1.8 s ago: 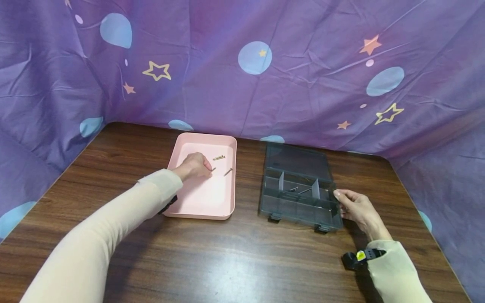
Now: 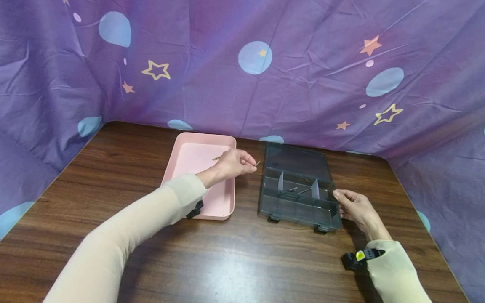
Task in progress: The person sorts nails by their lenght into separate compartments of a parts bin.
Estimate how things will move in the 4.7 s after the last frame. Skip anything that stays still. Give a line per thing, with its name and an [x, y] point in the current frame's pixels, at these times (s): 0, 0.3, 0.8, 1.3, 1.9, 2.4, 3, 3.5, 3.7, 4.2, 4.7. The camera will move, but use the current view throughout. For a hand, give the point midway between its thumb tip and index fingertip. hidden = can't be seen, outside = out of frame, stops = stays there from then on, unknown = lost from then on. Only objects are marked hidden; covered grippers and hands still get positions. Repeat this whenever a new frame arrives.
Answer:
brass nail: [258, 163] [268, 169] [276, 175] [276, 178] [274, 183] stops
left hand: [261, 167] [271, 173] [279, 178] [279, 180] [277, 179] [254, 166] [237, 166] [233, 167] [233, 169] [233, 173] [233, 174]

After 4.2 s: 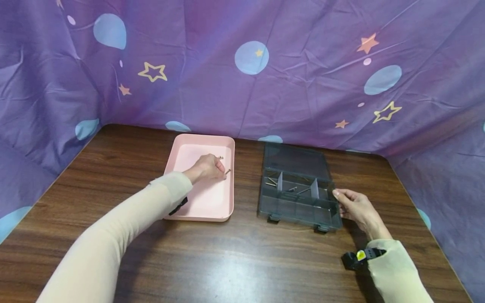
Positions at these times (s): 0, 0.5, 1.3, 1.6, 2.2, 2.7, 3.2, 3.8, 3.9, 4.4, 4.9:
brass nail: [227, 173] [227, 173] [226, 172] [226, 169] [236, 159] [255, 164] [269, 171] [274, 175] [273, 180] [271, 183] [271, 185]
left hand: [232, 174] [232, 175] [229, 175] [228, 173] [239, 163] [257, 167] [271, 174] [276, 178] [276, 178] [275, 178] [259, 166]

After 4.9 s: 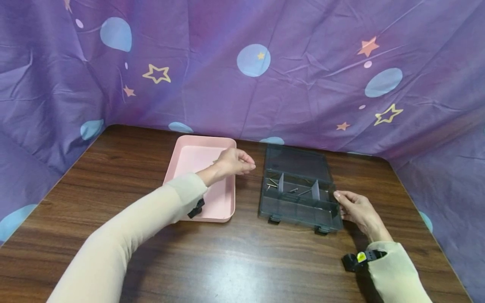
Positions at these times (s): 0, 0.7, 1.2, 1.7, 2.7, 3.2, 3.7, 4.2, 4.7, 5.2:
brass nail: [219, 160] [219, 160] [219, 160] [219, 160] [219, 159] [219, 159] [219, 159] [220, 160] [221, 155] [228, 152]
left hand: [261, 166] [230, 157] [223, 159] [222, 161] [223, 162] [223, 162] [222, 162] [223, 164] [224, 158] [233, 154]

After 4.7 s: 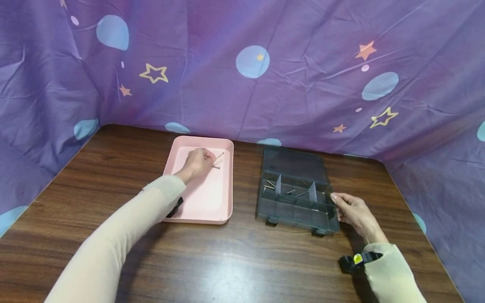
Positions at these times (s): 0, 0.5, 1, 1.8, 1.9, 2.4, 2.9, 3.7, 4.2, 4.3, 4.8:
brass nail: [219, 156] [226, 153] [248, 158] [270, 176] [272, 177] [272, 181] [271, 184] [270, 184] [270, 184] [270, 184] hidden
left hand: [222, 159] [231, 155] [248, 162] [270, 177] [271, 177] [273, 181] [274, 183] [263, 175] [249, 165] [245, 164] [230, 160]

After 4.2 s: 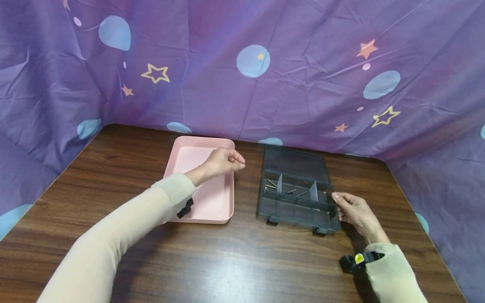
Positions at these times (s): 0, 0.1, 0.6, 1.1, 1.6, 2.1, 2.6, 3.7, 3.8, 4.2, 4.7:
left hand: [250, 164] [246, 163] [231, 159] [226, 160] [222, 161] [221, 163] [221, 164] [221, 165] [221, 165] [220, 164] [219, 161]

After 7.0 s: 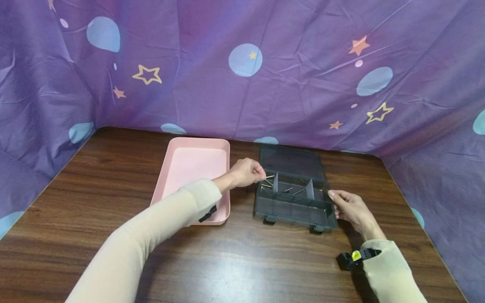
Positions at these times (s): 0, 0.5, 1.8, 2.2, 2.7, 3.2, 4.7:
left hand: [270, 177] [271, 181] [264, 163] [264, 156] [264, 157] [265, 160] [269, 157]
right hand: [332, 192] [331, 192] [333, 192] [338, 183] [334, 172] [330, 172] [334, 168]

